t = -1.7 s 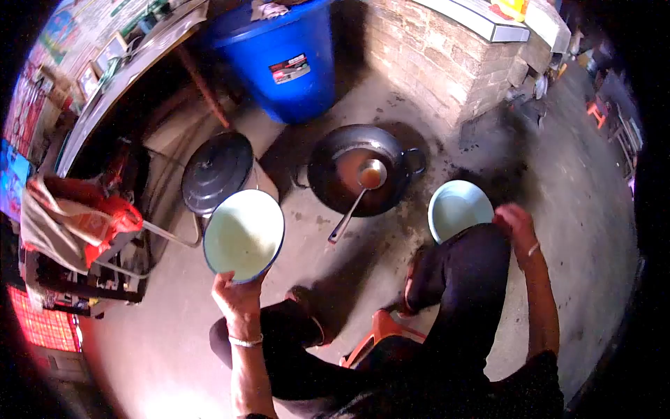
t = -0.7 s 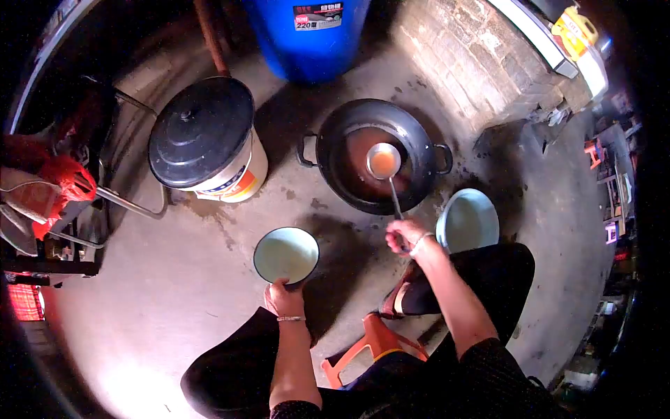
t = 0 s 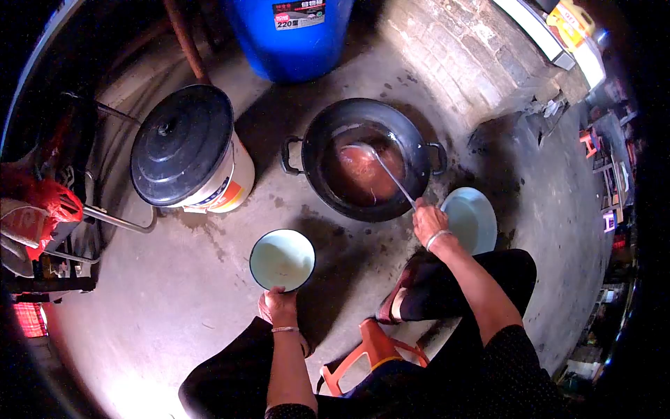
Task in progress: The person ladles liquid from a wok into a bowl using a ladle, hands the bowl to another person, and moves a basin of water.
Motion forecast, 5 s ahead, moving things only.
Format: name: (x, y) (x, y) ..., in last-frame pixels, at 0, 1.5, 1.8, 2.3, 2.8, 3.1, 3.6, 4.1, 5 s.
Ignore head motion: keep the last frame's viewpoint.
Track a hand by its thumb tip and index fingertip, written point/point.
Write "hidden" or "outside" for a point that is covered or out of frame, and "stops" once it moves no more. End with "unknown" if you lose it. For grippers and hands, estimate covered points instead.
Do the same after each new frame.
enamel bowl with blue rim: (282, 261) (308, 241) (310, 236) (311, 236) (309, 234) (309, 237) (310, 238) (313, 236) (313, 233)
metal ladle: (379, 160) (368, 198) (368, 204) (358, 221) (386, 187) (413, 152) (373, 187) (375, 195) (369, 203)
left hand: (281, 287)/(279, 276) (298, 273)/(288, 250) (302, 270)/(291, 247) (303, 269)/(291, 247) (300, 271)/(291, 242) (298, 274)/(287, 247) (299, 272)/(291, 249) (303, 271)/(292, 244) (306, 269)/(294, 245)
right hand: (418, 216)/(420, 210) (402, 237)/(401, 251) (423, 261)/(421, 274) (415, 307)/(424, 305) (428, 268)/(434, 274) (427, 203)/(432, 206) (395, 219)/(393, 229) (419, 238)/(415, 254) (433, 289)/(442, 284)

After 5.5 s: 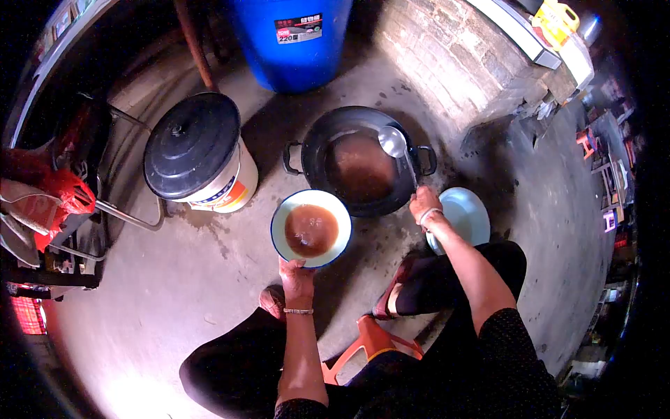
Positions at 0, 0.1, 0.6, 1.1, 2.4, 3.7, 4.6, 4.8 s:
metal ladle: (405, 156) (397, 160) (359, 190) (361, 206) (388, 169) (345, 223) (381, 181) (362, 198)
right hand: (414, 196)/(417, 199) (403, 203)/(405, 203) (382, 216)/(379, 228) (416, 259)/(412, 268) (391, 215)/(392, 220) (411, 288)/(419, 282) (387, 226)/(389, 234) (384, 227)/(381, 236)

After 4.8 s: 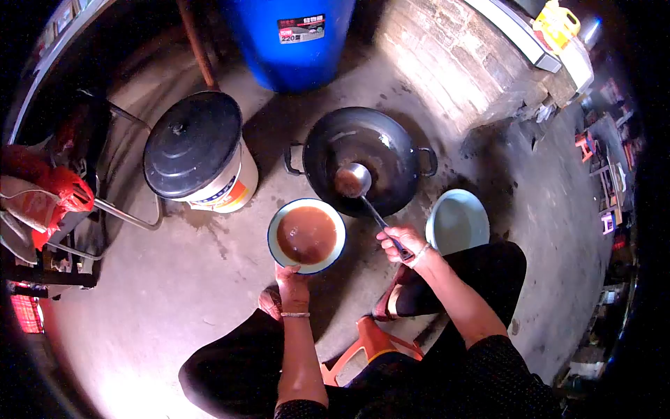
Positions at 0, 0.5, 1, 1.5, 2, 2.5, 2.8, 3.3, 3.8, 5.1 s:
metal ladle: (364, 199) (363, 205) (346, 219) (379, 145) (358, 186) (365, 151) (370, 183) (398, 185) (412, 154) (382, 197)
left hand: (296, 266)/(289, 245) (301, 264)/(291, 241) (300, 266)/(289, 244) (293, 273)/(285, 249) (293, 273)/(289, 259) (299, 272)/(288, 266) (298, 271)/(288, 251) stops
right hand: (386, 228)/(382, 237) (411, 255)/(404, 263) (412, 291)/(417, 283) (406, 195)/(405, 177) (418, 223)/(398, 205) (400, 188)/(390, 171) (426, 222)/(412, 204) (416, 225)/(414, 215) (434, 191)/(432, 181) (419, 242)/(415, 228)

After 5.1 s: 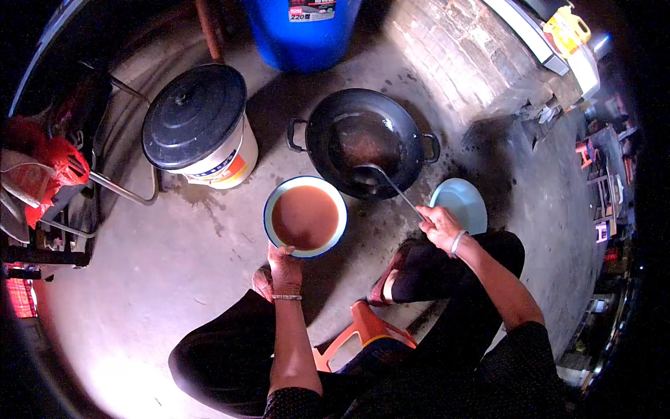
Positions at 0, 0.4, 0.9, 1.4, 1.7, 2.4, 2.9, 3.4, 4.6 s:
enamel bowl with blue rim: (306, 217) (304, 217) (305, 215) (307, 214) (309, 216) (309, 214) (311, 214) (310, 212) (315, 206)
metal ladle: (385, 178) (377, 172) (370, 131) (377, 148) (353, 137) (375, 129) (410, 143) (363, 171) (365, 179)
left hand: (294, 254)/(283, 231) (291, 250)/(283, 226) (290, 249)/(283, 224) (292, 248)/(284, 225) (293, 248)/(286, 224) (294, 247)/(286, 223) (297, 245)/(290, 222) (296, 242)/(289, 221) (301, 238)/(290, 211)
right hand: (420, 226)/(417, 211) (410, 218)/(407, 204) (402, 178)/(397, 161) (425, 185)/(411, 165) (405, 177)/(390, 156) (407, 175)/(401, 161) (419, 183)/(420, 178) (385, 200)/(379, 203) (422, 265)/(418, 246)

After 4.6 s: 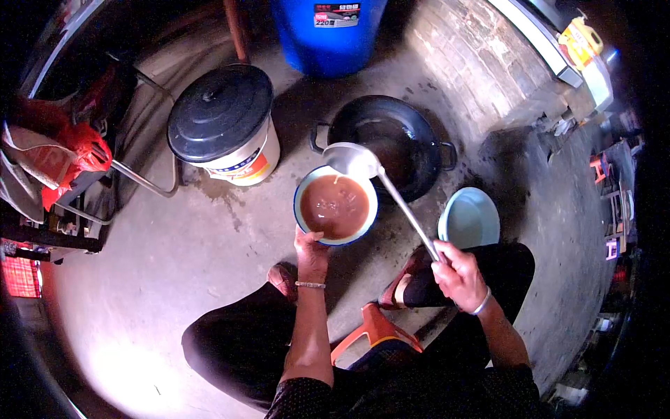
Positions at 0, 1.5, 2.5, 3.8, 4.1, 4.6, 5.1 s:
metal ladle: (385, 181) (383, 176) (409, 143) (432, 152) (403, 173) (392, 174) (383, 188)
left hand: (320, 235)/(311, 209) (318, 235)/(310, 208) (311, 238)/(307, 216) (311, 244)/(304, 223) (310, 242)/(305, 220) (311, 242)/(304, 219) (316, 237)/(310, 212)
right hand: (435, 266)/(432, 248) (432, 235)/(417, 227) (422, 184)/(424, 175) (441, 193)/(439, 190) (409, 212)/(410, 207) (426, 215)/(419, 212) (433, 273)/(426, 252)

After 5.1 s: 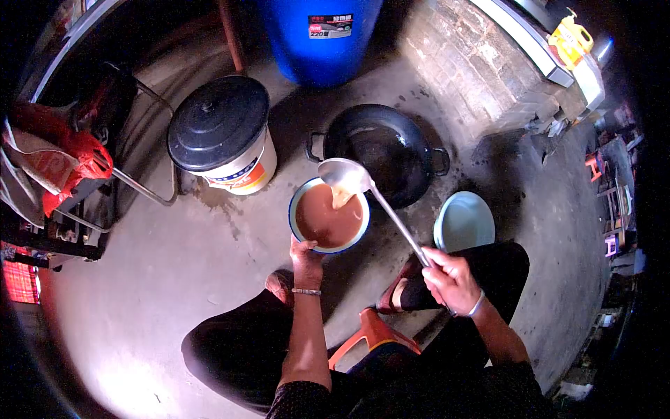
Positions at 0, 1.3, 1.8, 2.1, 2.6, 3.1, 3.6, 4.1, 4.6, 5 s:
enamel bowl with blue rim: (329, 215) (322, 219) (325, 217) (323, 219) (314, 219) (311, 220) (313, 220) stops
metal ladle: (376, 193) (381, 183) (374, 201) (392, 182) (395, 190) (392, 151) (421, 155) (377, 184) (382, 190) (365, 199)
left hand: (313, 243)/(306, 219) (307, 248)/(300, 227) (311, 246)/(303, 222) (307, 247)/(301, 223) (299, 251)/(294, 232) (293, 248)/(293, 232) (297, 249)/(294, 231) (296, 248)/(295, 232) (296, 249)/(294, 232) (302, 248)/(295, 229)
right hand: (427, 273)/(419, 253) (408, 213)/(402, 214) (423, 272)/(412, 257) (431, 264)/(428, 243) (399, 236)/(401, 237) (405, 187)/(405, 180) (427, 192)/(427, 187) (394, 225)/(393, 220) (419, 228)/(411, 225) (418, 269)/(410, 249)

